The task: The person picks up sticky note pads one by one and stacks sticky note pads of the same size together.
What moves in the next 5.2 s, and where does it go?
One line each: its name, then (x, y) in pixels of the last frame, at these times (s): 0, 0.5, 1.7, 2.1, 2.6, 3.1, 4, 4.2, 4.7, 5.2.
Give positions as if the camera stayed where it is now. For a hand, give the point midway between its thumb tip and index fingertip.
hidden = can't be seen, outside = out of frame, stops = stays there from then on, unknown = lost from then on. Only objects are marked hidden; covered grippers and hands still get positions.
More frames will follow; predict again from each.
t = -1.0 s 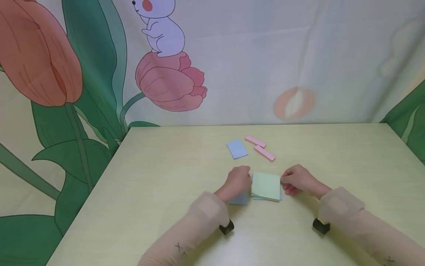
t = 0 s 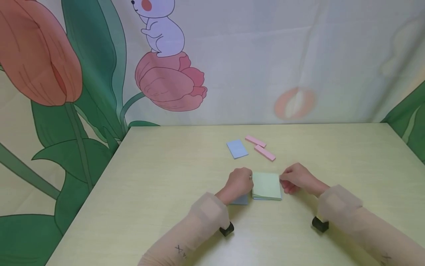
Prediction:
left hand: (239, 177) (238, 185) (239, 175) (240, 175) (241, 175) (243, 175) (252, 190) stops
right hand: (267, 175) (268, 179) (266, 173) (266, 173) (267, 169) (268, 168) (256, 167) (257, 168) stops

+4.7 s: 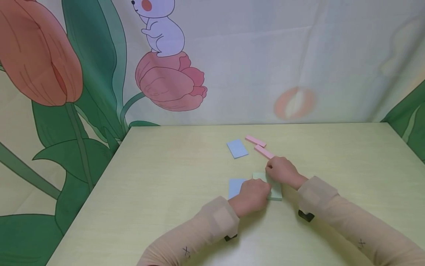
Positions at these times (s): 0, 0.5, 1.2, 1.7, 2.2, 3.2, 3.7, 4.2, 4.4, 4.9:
left hand: (252, 189) (251, 188) (250, 190) (254, 184) (249, 166) (232, 152) (227, 150) stops
right hand: (258, 168) (260, 167) (262, 164) (268, 156) (264, 152) (247, 145) (241, 144) (237, 147) stops

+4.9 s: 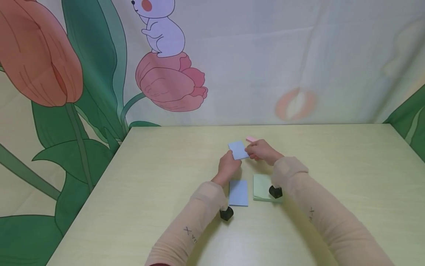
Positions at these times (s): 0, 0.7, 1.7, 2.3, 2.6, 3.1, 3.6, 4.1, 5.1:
blue rectangular sticky note pad: (238, 151) (240, 155) (241, 157) (241, 160) (241, 162) (241, 164) (240, 164) (237, 165) (231, 167)
left hand: (228, 153) (230, 160) (225, 152) (226, 153) (225, 154) (225, 156) (225, 160) (224, 160) (218, 162)
right hand: (237, 149) (240, 153) (238, 148) (239, 150) (240, 151) (240, 153) (237, 153) (235, 155) (235, 161)

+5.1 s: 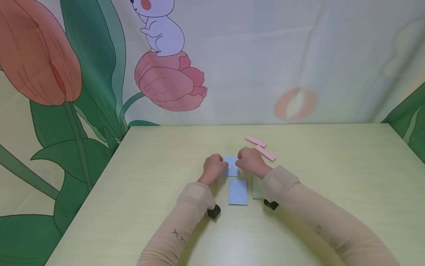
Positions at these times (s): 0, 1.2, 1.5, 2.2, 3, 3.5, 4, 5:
blue rectangular sticky note pad: (230, 166) (231, 166) (231, 166) (232, 166) (229, 165) (226, 169) (229, 176) (230, 182)
left hand: (218, 161) (221, 162) (226, 161) (227, 162) (225, 161) (222, 166) (225, 171) (225, 178)
right hand: (234, 160) (235, 177) stops

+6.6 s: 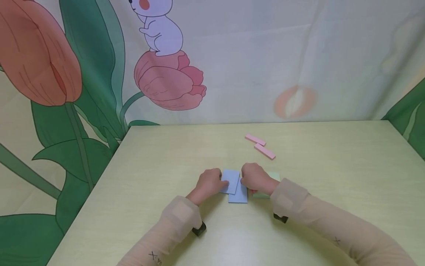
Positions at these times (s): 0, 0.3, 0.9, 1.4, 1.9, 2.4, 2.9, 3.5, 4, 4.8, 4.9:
blue rectangular sticky note pad: (230, 182) (231, 182) (233, 184) (234, 184) (235, 184) (236, 184) (237, 184) (237, 184) (237, 184) (238, 188) (238, 188)
left hand: (217, 177) (219, 178) (222, 180) (222, 182) (222, 183) (223, 183) (220, 185) (226, 193) stops
right hand: (237, 176) (237, 176) (237, 177) (235, 172) (231, 177) (232, 178) (230, 169) (229, 166) (231, 169) (233, 171) (233, 172)

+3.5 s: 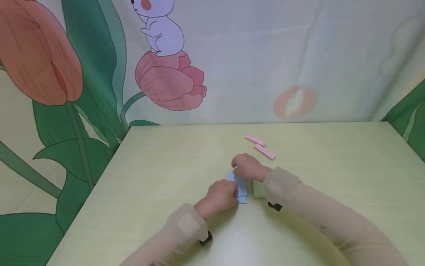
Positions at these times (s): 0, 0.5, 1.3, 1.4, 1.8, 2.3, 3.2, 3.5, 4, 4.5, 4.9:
blue rectangular sticky note pad: (237, 184) (237, 184) (238, 188) (238, 188) (238, 189) (237, 189) (230, 185) stops
blue rectangular sticky note pad: (242, 199) (242, 199) (242, 199) (242, 199) (242, 202) (239, 193) (231, 189) (230, 187) stops
left hand: (226, 193) (227, 194) (227, 195) (227, 194) (227, 195) (227, 195) (220, 190) (220, 190) (213, 171) stops

